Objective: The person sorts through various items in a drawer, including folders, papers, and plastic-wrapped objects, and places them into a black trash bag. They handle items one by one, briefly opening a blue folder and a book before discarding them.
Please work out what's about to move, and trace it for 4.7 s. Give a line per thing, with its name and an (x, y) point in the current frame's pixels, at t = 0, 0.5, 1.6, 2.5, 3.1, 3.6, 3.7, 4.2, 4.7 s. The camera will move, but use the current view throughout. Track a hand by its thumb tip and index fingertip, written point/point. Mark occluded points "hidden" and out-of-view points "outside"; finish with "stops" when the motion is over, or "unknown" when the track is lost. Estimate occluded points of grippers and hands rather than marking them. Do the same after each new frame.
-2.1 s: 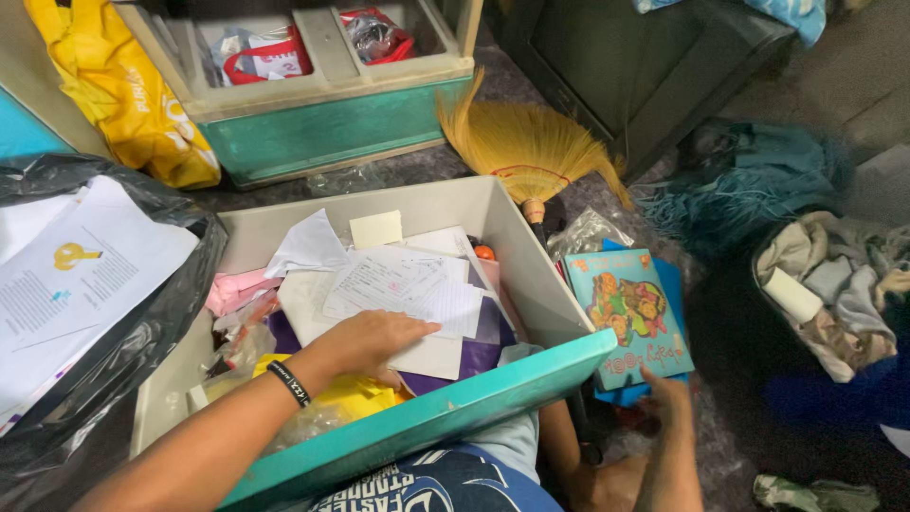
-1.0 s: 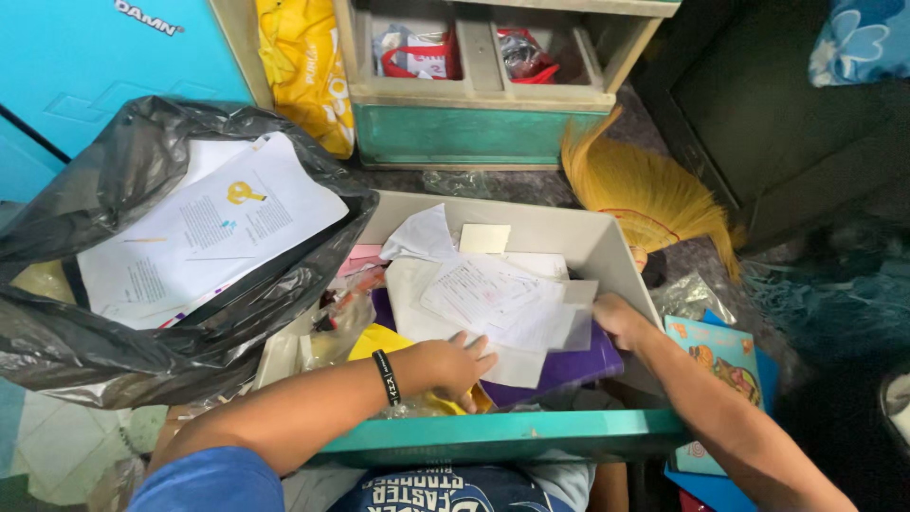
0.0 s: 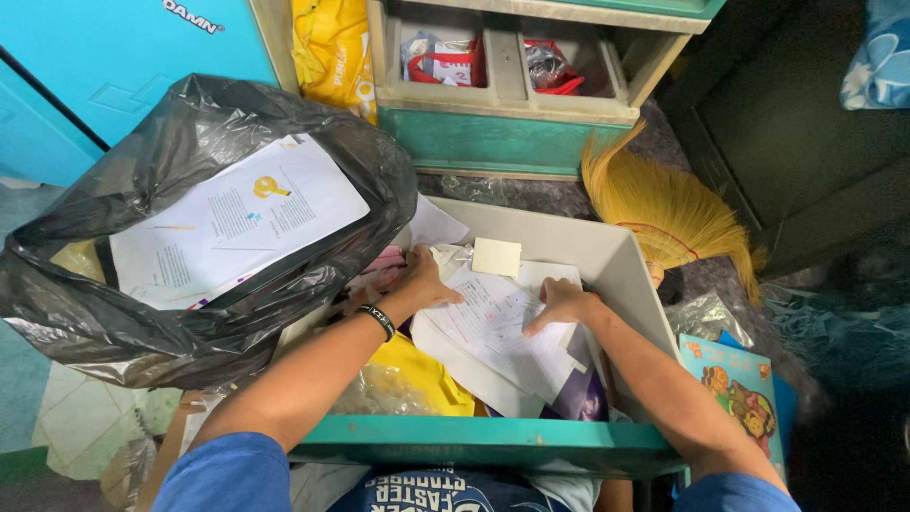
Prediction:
stack of white papers with purple folder: (500, 330) (524, 347) (531, 145) (449, 139) (461, 180) (506, 185) (529, 183) (494, 142) (322, 237)
yellow folded envelope: (419, 377) (419, 377) (487, 281) (510, 298) (497, 375) stops
left hand: (458, 300)/(424, 255) (474, 338)/(474, 301) (414, 177)/(404, 156) (404, 198)/(411, 180) (418, 215)/(426, 191) (426, 211)/(434, 188) (433, 199)/(435, 171) (376, 145)/(401, 133) (431, 250)/(423, 226)
right hand: (531, 335)/(547, 300) (556, 320)/(549, 304) (583, 284)/(574, 273) (566, 277)/(536, 265) (544, 253)/(530, 243) (581, 248)/(566, 223) (613, 231)/(580, 214) (534, 182)/(528, 177) (388, 221)/(386, 209)

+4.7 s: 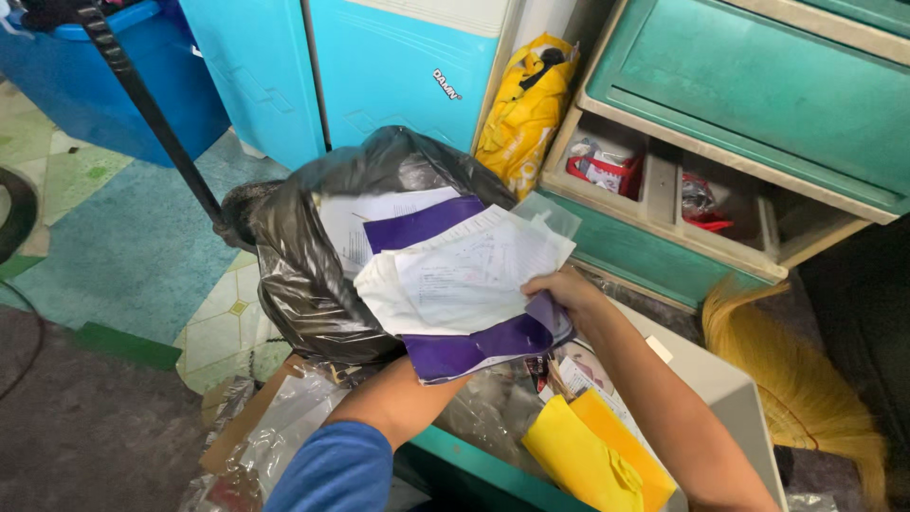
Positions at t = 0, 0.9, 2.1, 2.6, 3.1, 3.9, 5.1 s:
stack of white papers with purple folder: (462, 277) (420, 229) (463, 247) stops
black trash bag: (348, 249) (348, 249) (388, 253) (388, 249) (376, 256) (386, 261) (386, 261)
yellow folded envelope: (597, 452) (597, 452) (597, 452) (597, 452) (597, 452) (619, 489) (609, 309)
plastic-wrapped orange and white gloves: hidden hidden (537, 372) (608, 359) (678, 373) outside outside
left hand: (542, 324)/(541, 301) (554, 323)/(550, 311) (547, 293)/(552, 286) (551, 300)/(558, 290) (539, 300)/(544, 296) (570, 482)/(581, 409) (566, 329)/(578, 344)
right hand: (523, 285)/(523, 275) (448, 251)/(445, 260) (514, 363)/(528, 332) (605, 372)/(608, 341) (697, 392)/(693, 396) (748, 481)/(770, 459) (619, 384)/(625, 379)

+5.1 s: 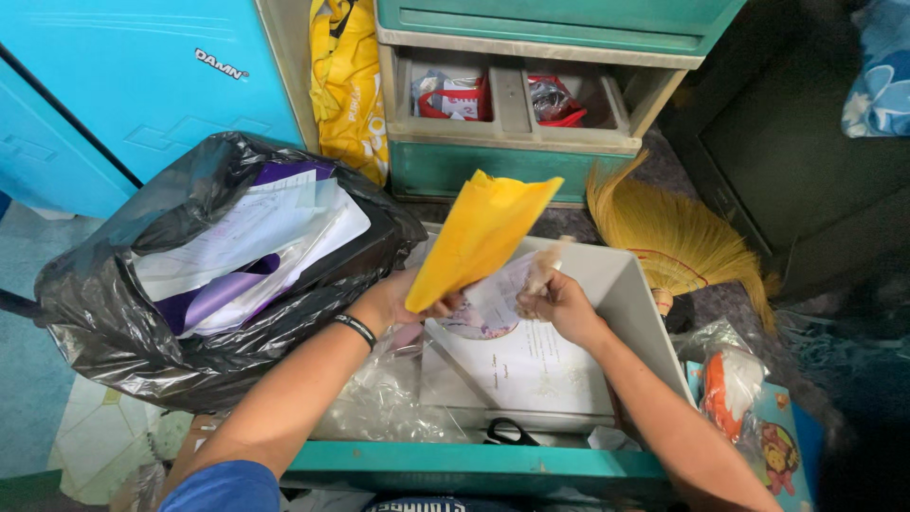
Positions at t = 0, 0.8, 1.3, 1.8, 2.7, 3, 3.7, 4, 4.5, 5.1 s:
black trash bag: (220, 277) (220, 277) (220, 277) (254, 262) (175, 258) (207, 251) (159, 297) (223, 272) (225, 281) (225, 281)
yellow folded envelope: (476, 235) (363, 206) (276, 235) (270, 232) (187, 290) stops
cream note pad: hidden (535, 274) (435, 207) (346, 280) hidden hidden hidden hidden hidden hidden
white photo album with oval picture: (515, 363) (515, 363) (515, 363) (515, 363) (515, 363) (515, 363) (515, 363) (515, 363) (515, 363) (517, 333)
crumpled beige scrap: (537, 277) (414, 261) (338, 251) (288, 269) stops
left hand: (455, 267)/(472, 276) (332, 218)/(332, 203) (247, 254)/(212, 239) (238, 222)/(202, 186) (21, 194)/outside (99, 182)/(39, 165) outside outside (475, 270)/(494, 248) (461, 289)/(459, 297)
right hand: (520, 297)/(523, 291) (554, 298)/(547, 276) (458, 249)/(442, 222) (394, 212)/(410, 206) (384, 147)/(376, 178) (391, 151)/(378, 181) (382, 127)/(353, 131) (432, 184)/(433, 197) (583, 263)/(585, 280) (562, 281)/(578, 300)

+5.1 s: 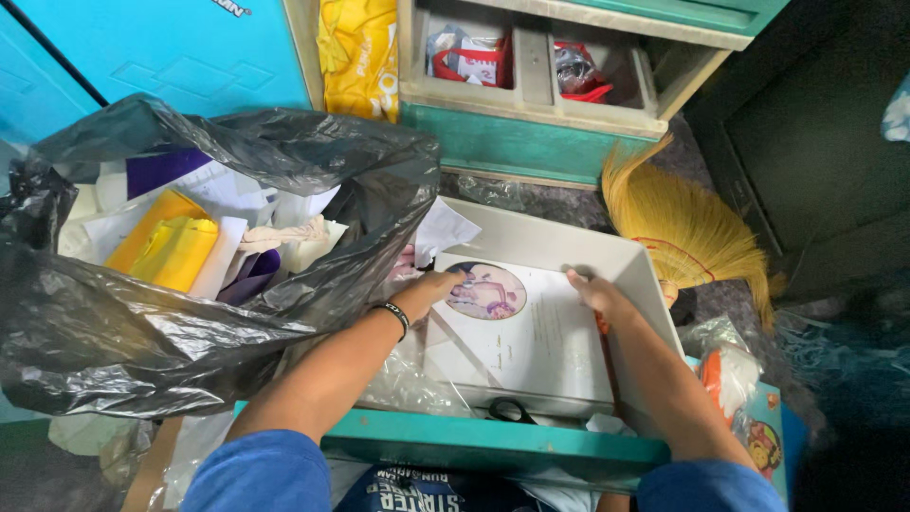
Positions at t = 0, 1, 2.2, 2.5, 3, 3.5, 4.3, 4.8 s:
white photo album with oval picture: (516, 330) (613, 305) outside outside outside outside stops
left hand: (459, 274)/(456, 282) (488, 306)/(487, 229) (508, 296)/(504, 232) (501, 318)/(508, 260) (495, 327)/(508, 275) (446, 321)/(456, 295) (401, 255)/(406, 246) (386, 261)/(385, 252)
right hand: (565, 273)/(579, 294) (750, 254)/(695, 253) outside outside outside (609, 310)/(606, 299) unknown

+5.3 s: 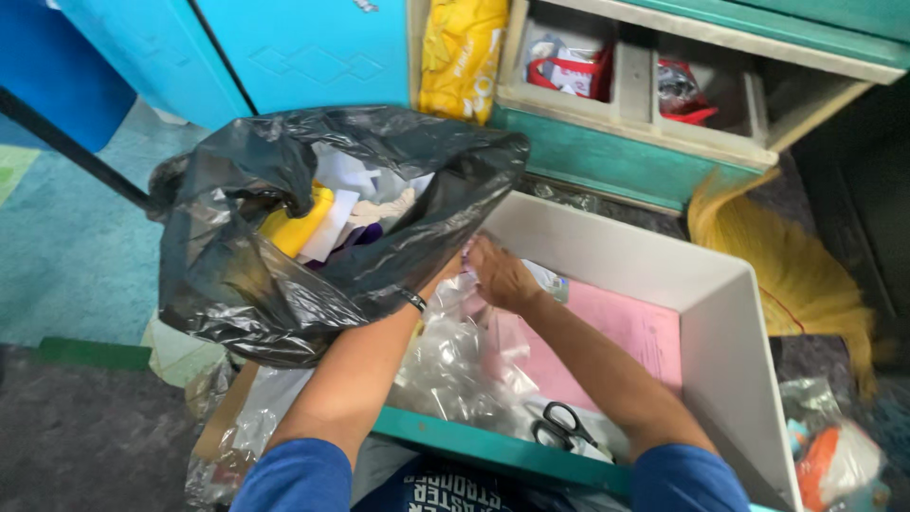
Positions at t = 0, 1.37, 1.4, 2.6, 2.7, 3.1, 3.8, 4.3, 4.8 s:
black trash bag: (330, 230) (330, 230) (330, 230) (317, 229) (321, 228) (289, 234) (317, 223) (326, 224) (309, 224)
wad of pink and white paper scraps: (466, 260) (577, 302) (580, 299) (398, 180) (408, 193) (382, 156) (406, 158) stops
pink paper with white receipt: hidden hidden hidden (513, 303) (513, 303) (513, 303) (513, 303) (525, 315) (500, 168)
left hand: (460, 242)/(457, 231) (527, 328)/(578, 266) (533, 332)/(582, 267) (403, 201)/(389, 177) (409, 210)/(399, 185) (384, 168)/(385, 141) (418, 190)/(426, 172) (473, 233)/(513, 170) (510, 254)/(522, 237)
right hand: (480, 285)/(473, 261) (603, 313)/(605, 296) (601, 311)/(604, 292) (490, 173)/(483, 179) (490, 161)/(479, 161) (450, 167)/(429, 155) (520, 192)/(500, 195) (534, 315)/(522, 296) (499, 155)/(521, 126)

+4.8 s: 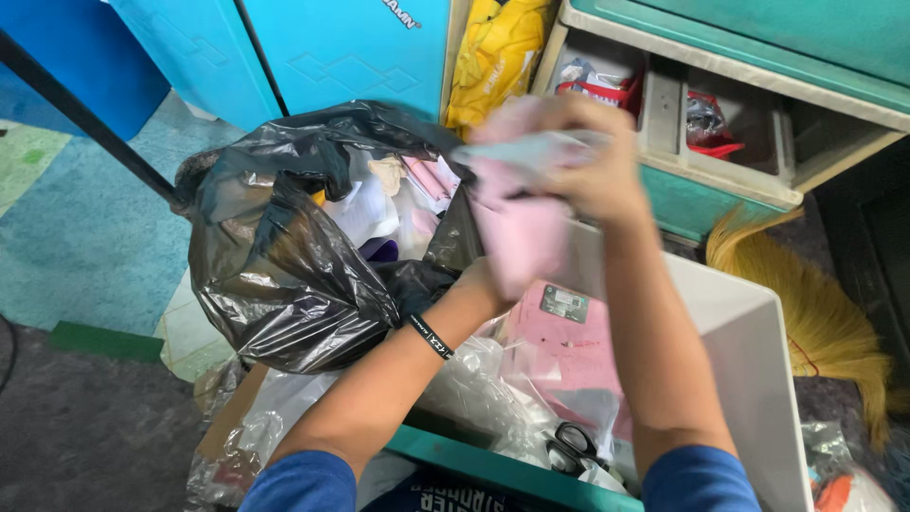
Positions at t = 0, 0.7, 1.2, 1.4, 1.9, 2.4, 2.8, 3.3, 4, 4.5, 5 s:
pink paper with white receipt: (519, 192) (387, 203) stops
clear plastic bag: (491, 391) (470, 387) (543, 386) (586, 369) (585, 378) (637, 373) (636, 403) (671, 396) stops
pale yellow packet: hidden hidden (461, 345) (508, 304) (530, 291) stops
white paper slip: hidden hidden (450, 385) (492, 353) (503, 357) (515, 356) (521, 326) (519, 339) (504, 351) (477, 340) (471, 335)
left hand: (521, 275)/(533, 260) (473, 209)/(490, 167) (474, 208)/(491, 161) (521, 241)/(545, 212) (491, 348)/(516, 270) (488, 363)/(498, 326) (501, 315)/(508, 297) (520, 327)/(507, 309) (498, 342)/(512, 302) (505, 349)/(508, 331) (515, 319)/(507, 312)
right hand: (521, 180)/(544, 154) (476, 371)/(478, 314) (550, 358)/(535, 324) (585, 330)/(572, 320) (607, 339)/(624, 316) (644, 347)/(631, 307) (618, 374)/(608, 334) (553, 349)/(555, 337) (559, 365)/(555, 359) (556, 354)/(547, 345) (549, 364)/(533, 350)

